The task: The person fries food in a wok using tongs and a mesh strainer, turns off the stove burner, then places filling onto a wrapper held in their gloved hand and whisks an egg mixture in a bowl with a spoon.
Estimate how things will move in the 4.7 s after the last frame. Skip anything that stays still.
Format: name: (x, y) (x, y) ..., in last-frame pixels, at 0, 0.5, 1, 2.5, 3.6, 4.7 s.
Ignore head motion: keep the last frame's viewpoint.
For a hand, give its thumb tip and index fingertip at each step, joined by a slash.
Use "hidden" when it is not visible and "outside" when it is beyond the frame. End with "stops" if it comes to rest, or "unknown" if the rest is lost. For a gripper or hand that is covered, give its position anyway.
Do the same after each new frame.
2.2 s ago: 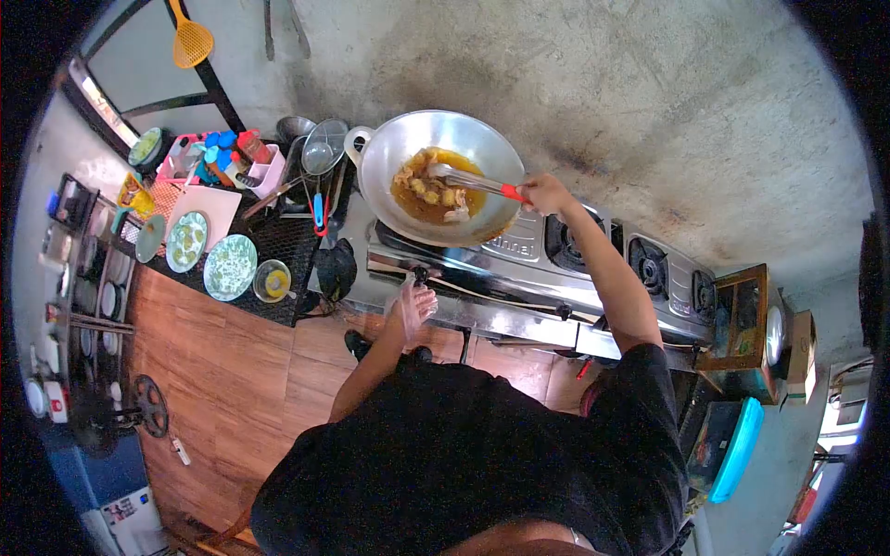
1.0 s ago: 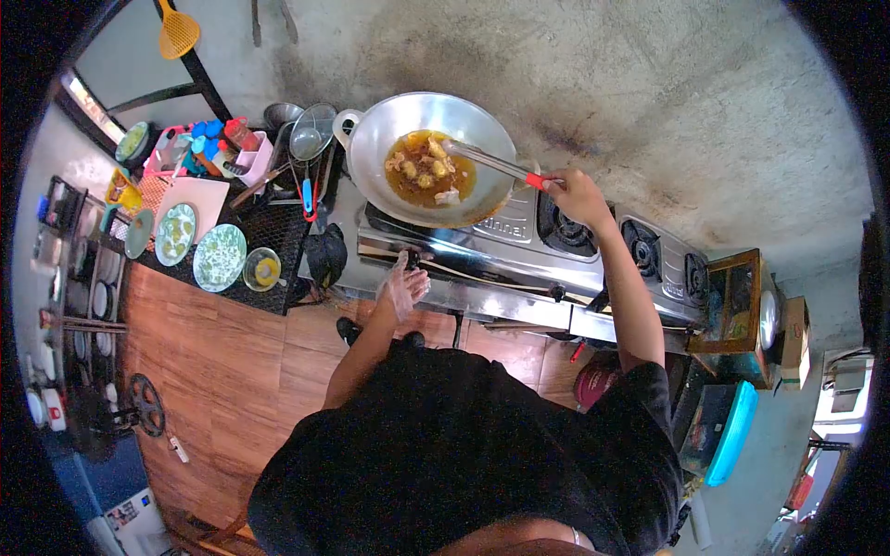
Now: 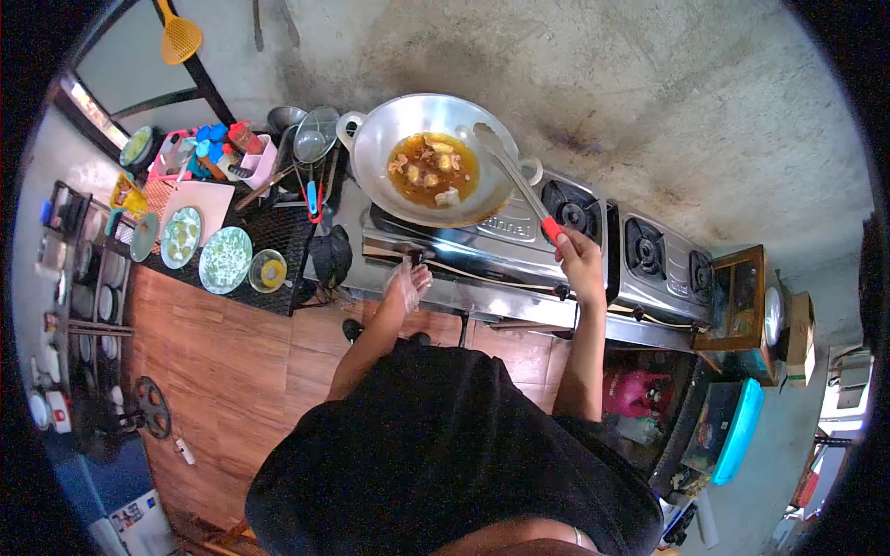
red-handled metal tongs: (521, 183) (518, 203) (486, 190) (469, 213) (432, 190) (514, 139)
mesh strainer with wooden handle: (310, 142) (310, 142) (310, 142) (303, 141) (328, 90) (396, 125)
left hand: (404, 257)/(421, 267) (402, 264)/(418, 274) (267, 211)/(264, 224) (263, 178)/(264, 189) (281, 198)/(283, 212) (355, 217)/(355, 232)
right hand: (560, 235)/(553, 230) (548, 249)/(538, 249) (502, 239)/(491, 239) (468, 261)/(467, 256) (450, 215)/(463, 210) (545, 184)/(555, 173)

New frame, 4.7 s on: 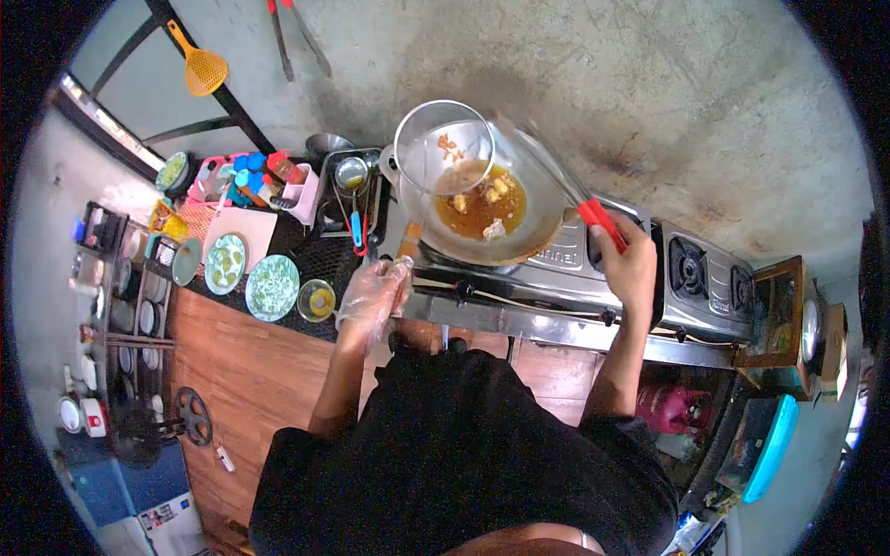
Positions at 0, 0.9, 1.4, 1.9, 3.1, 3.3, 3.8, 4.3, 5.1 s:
red-handled metal tongs: (563, 181) (503, 227) (543, 200) (565, 195) (530, 217) (515, 210) (530, 201) (534, 220) (537, 205)
mesh strainer with wooden handle: (441, 161) (419, 158) (441, 170) (446, 172) (423, 161) (424, 162) (422, 165) (430, 170) (430, 175)
golden fried food piece: (446, 145) (424, 142) (445, 153) (450, 156) (425, 145) (427, 147) (426, 152) (434, 156) (434, 162)
golden fried food piece: hidden hidden (489, 148) (443, 176) (418, 165) (419, 167) (419, 170) (425, 174) (425, 179)
right hand: (595, 229)/(604, 215) (533, 255)/(542, 250) (577, 244)/(584, 234) (591, 235)/(600, 223) (554, 242)/(569, 238) (539, 236)/(555, 236) (560, 233)/(567, 223) (559, 247)/(572, 240) (570, 238)/(577, 230)

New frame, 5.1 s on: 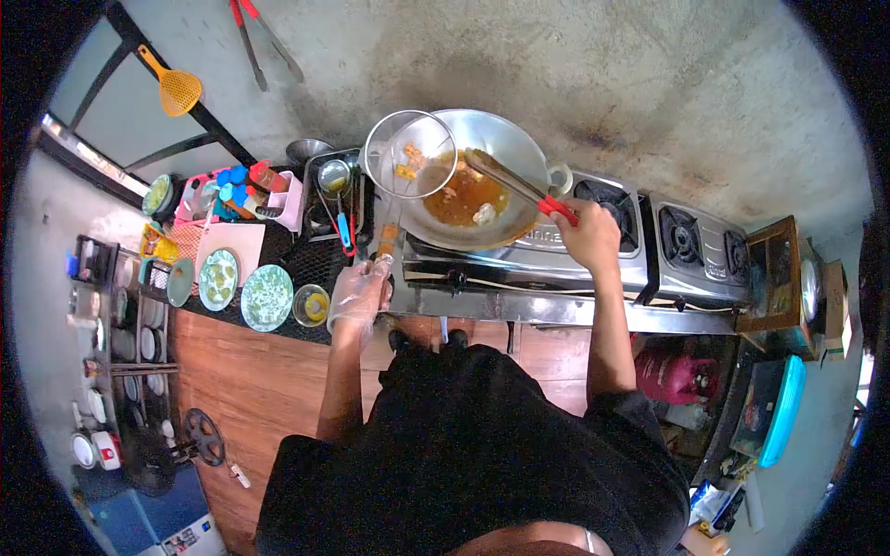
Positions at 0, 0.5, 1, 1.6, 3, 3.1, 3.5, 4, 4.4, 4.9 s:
red-handled metal tongs: (519, 185) (534, 184) (501, 214) (527, 193) (507, 186) (510, 186) (536, 161) (530, 148) (494, 182) (497, 183)
mesh strainer with wooden handle: (407, 165) (422, 172) (406, 163) (414, 163) (414, 151) (414, 150) (418, 152) (420, 156) (396, 145) (398, 148)
golden fried food piece: (412, 153) (427, 159) (411, 151) (418, 148) (420, 137) (420, 137) (423, 139) hidden hidden hidden
golden fried food piece: (405, 171) (418, 178) (403, 169) (411, 168) (411, 156) (411, 154) (415, 157) (420, 160) (396, 150) (398, 153)
left hand: (388, 260)/(387, 277) (395, 262)/(393, 280) (381, 256)/(381, 272) (386, 251)/(381, 271) (387, 244)/(387, 258) (388, 242)/(388, 256) (394, 242)/(391, 256) (394, 246)/(397, 256) (380, 240)/(379, 254) (379, 241)/(380, 256)
right hand: (555, 215)/(562, 206) (567, 218)/(574, 208) (528, 237)/(539, 227) (560, 225)/(569, 220) (540, 212)/(553, 207) (545, 211)/(556, 205) (575, 197)/(584, 189) (565, 180)/(574, 169) (527, 201)/(541, 194) (533, 200)/(541, 196)

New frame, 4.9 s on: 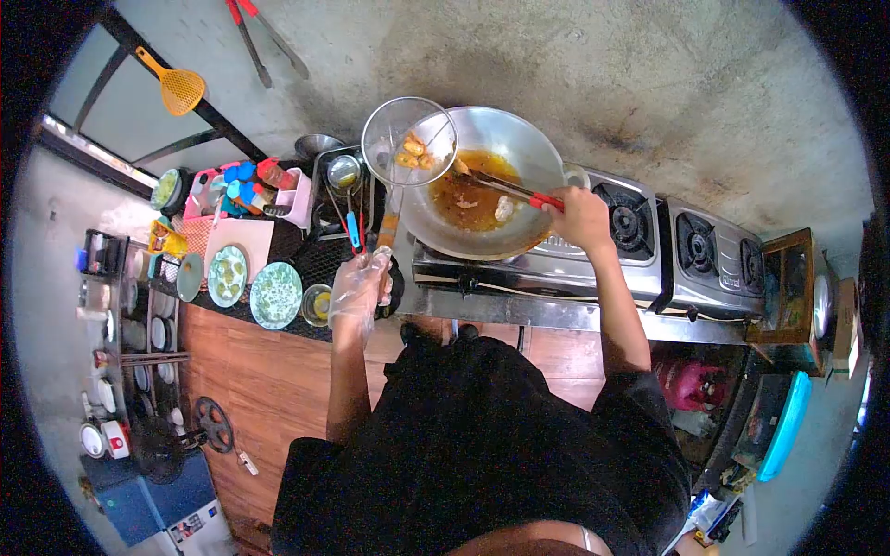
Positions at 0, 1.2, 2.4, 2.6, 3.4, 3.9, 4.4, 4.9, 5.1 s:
red-handled metal tongs: (510, 189) (520, 229) (566, 180) (531, 202) (523, 169) (542, 218) (524, 219) (546, 192) (531, 185)
mesh strainer with wooden handle: (406, 153) (419, 160) (429, 162) (426, 158) (435, 163) (425, 163) (424, 164) (425, 167) (442, 170)
golden fried food piece: (406, 158) (419, 164) (428, 168) (426, 162) hidden hidden hidden hidden hidden
left hand: (386, 251)/(387, 266) (400, 251)/(397, 265) (406, 251)/(406, 265) (404, 249)/(404, 262) (409, 249)/(404, 270) (404, 251)/(403, 269) (402, 254)/(402, 266) (405, 254)/(404, 269) (412, 257)/(413, 270)
right hand: (547, 208)/(556, 204) (559, 249)/(567, 237) (598, 216)/(608, 202) (565, 227)/(572, 213) (571, 203)/(581, 190) (571, 241)/(582, 233) (553, 242)/(571, 241) (586, 226)/(591, 219) (569, 219)/(577, 209)

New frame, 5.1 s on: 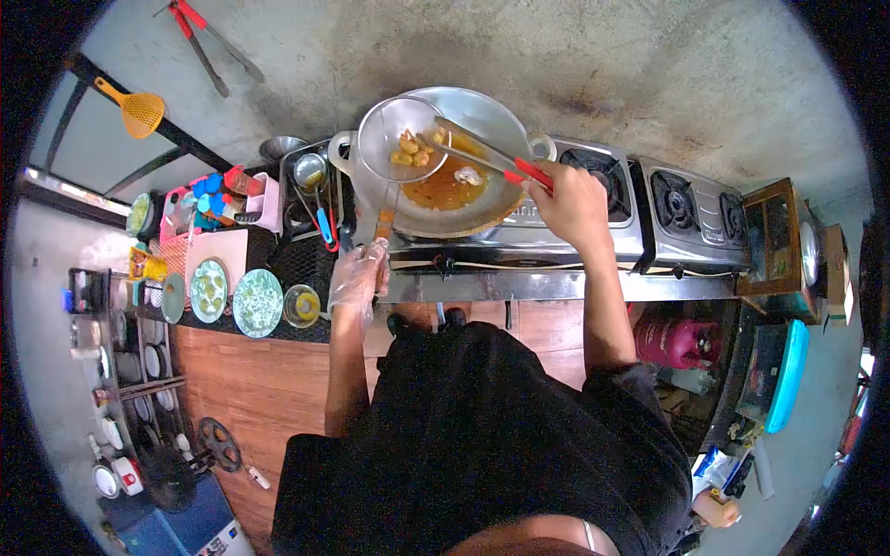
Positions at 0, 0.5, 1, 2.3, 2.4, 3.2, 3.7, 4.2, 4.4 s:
red-handled metal tongs: (491, 153) (514, 195) (521, 185) (434, 188) (390, 194) (315, 220) stops
mesh strainer with wooden handle: (402, 152) (383, 147) (387, 152) (312, 151) (283, 159) (285, 177) (309, 185) (321, 225) (300, 169)
left hand: (382, 243)/(385, 256) (371, 240)/(372, 254) (375, 245)/(375, 259) (300, 283)/(308, 285) (277, 289)/(284, 290) (271, 243)/(277, 255) (288, 239)/(295, 249) (282, 256)/(289, 260) (258, 275)/(260, 273)
right hand: (535, 183)/(543, 173) (551, 217)/(559, 210) (560, 210)/(567, 204) (472, 239)/(462, 244) (428, 254)/(422, 247) (322, 244)/(335, 223) (445, 271)/(456, 270) (452, 269)/(464, 270) (451, 264)/(461, 271)

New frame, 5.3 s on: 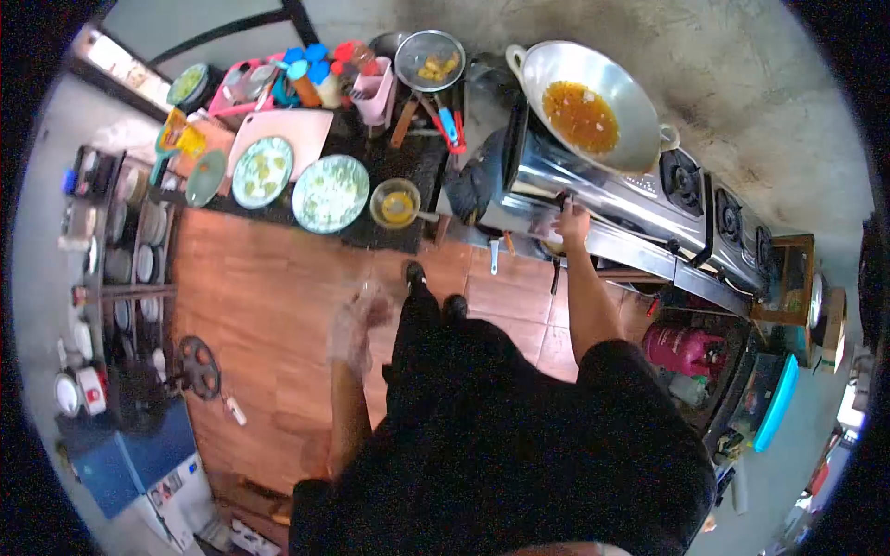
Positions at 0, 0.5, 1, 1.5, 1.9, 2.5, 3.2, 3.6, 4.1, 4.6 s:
metal spoon: (417, 213) (417, 213) (408, 206) (427, 214) (414, 214) (412, 211) (406, 212) (293, 177) (274, 162) (279, 170)
left hand: (366, 293)/(378, 294) (299, 298)/(323, 298) (222, 264)/(251, 262) (196, 209)/(212, 210) (210, 187)/(232, 189) (213, 204)/(234, 205) (183, 171)/(206, 174) (219, 153)/(233, 157) (253, 142)/(261, 155) (260, 146)/(267, 156)
right hand: (564, 201)/(563, 209) (476, 269)/(477, 266) (410, 198)/(414, 188) (422, 213)/(441, 211) (421, 227)/(421, 222) (419, 236)/(420, 226) (385, 231)/(393, 230) (287, 183)/(291, 180) (263, 170)/(271, 160) (270, 168)/(275, 169)

